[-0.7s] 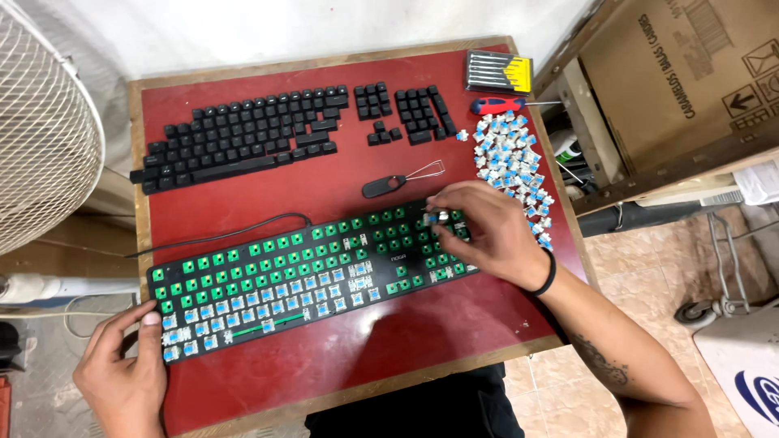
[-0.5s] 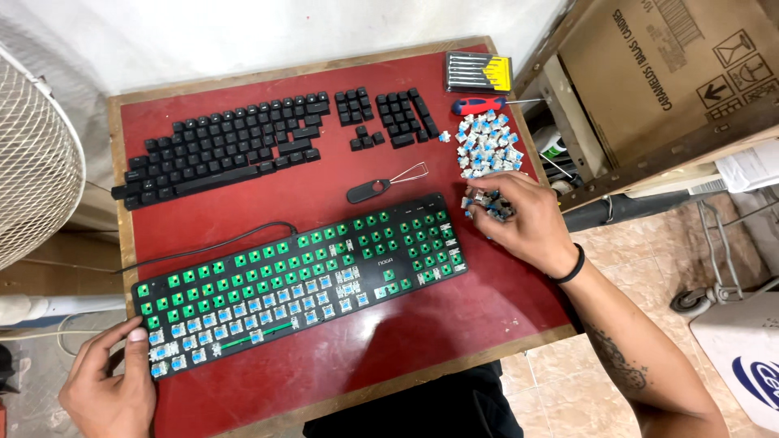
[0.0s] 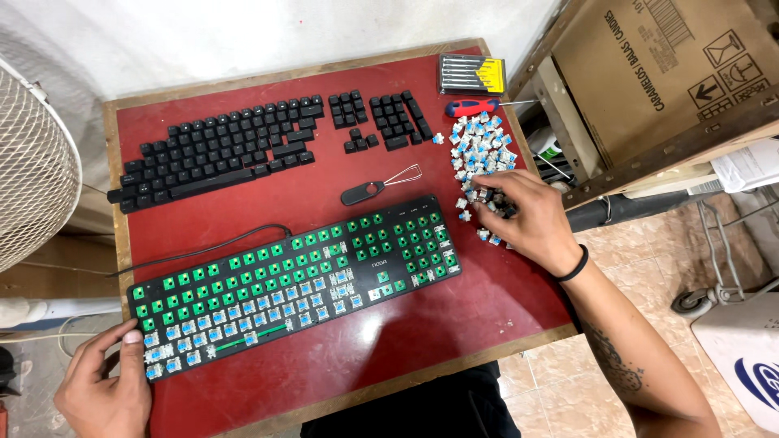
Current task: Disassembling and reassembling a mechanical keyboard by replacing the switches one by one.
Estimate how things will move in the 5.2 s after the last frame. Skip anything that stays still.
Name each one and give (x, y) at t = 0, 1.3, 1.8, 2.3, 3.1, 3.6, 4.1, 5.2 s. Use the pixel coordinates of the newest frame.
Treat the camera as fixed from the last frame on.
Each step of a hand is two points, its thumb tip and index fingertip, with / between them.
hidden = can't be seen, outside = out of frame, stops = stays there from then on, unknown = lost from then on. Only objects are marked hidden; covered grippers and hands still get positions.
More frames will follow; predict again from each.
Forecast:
small metal switch puller: (483, 195) (118, 343) (126, 348) (134, 337) (489, 203) (497, 214) (383, 246) (127, 350)
blue and white keyboard switch: (151, 339) (151, 339) (150, 352) (153, 333) (478, 205) hidden hidden hidden
blue and white keyboard switch: (173, 332) (173, 332) (173, 332) (173, 332) (173, 332) (173, 332) (173, 332) (138, 355)
left hand: (129, 335)/(129, 322) (107, 343)/(110, 331) (99, 345)/(109, 329) (100, 345)/(107, 329) (122, 337)/(125, 322) (121, 335)/(122, 322) (114, 340)/(122, 323) (100, 344)/(101, 328)
right hand: (478, 204)/(476, 181) (133, 353)/(100, 334) (134, 351)/(116, 339) (143, 345)/(121, 331) (481, 214)/(483, 195) (489, 220)/(492, 201) (379, 261)/(368, 235) (129, 358)/(109, 346)

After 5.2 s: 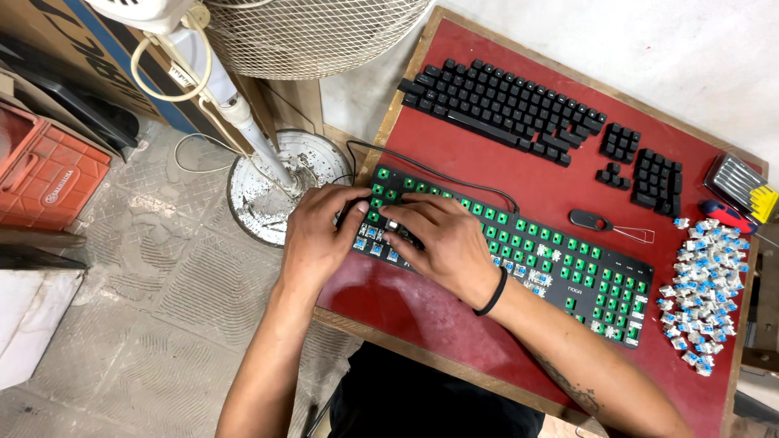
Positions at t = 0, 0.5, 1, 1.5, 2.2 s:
small metal switch puller: (392, 225) hidden hidden hidden (446, 257)
blue and white keyboard switch: (388, 234) (416, 351) hidden hidden hidden
left hand: (364, 203)/(370, 191) (366, 202)/(371, 190) (366, 205)/(374, 195) (369, 208)/(375, 199) (316, 296)/(314, 278)
right hand: (389, 232)/(383, 212) (403, 229)/(392, 220) (466, 220)/(445, 213) (485, 250)/(474, 234) (449, 256)/(431, 246)

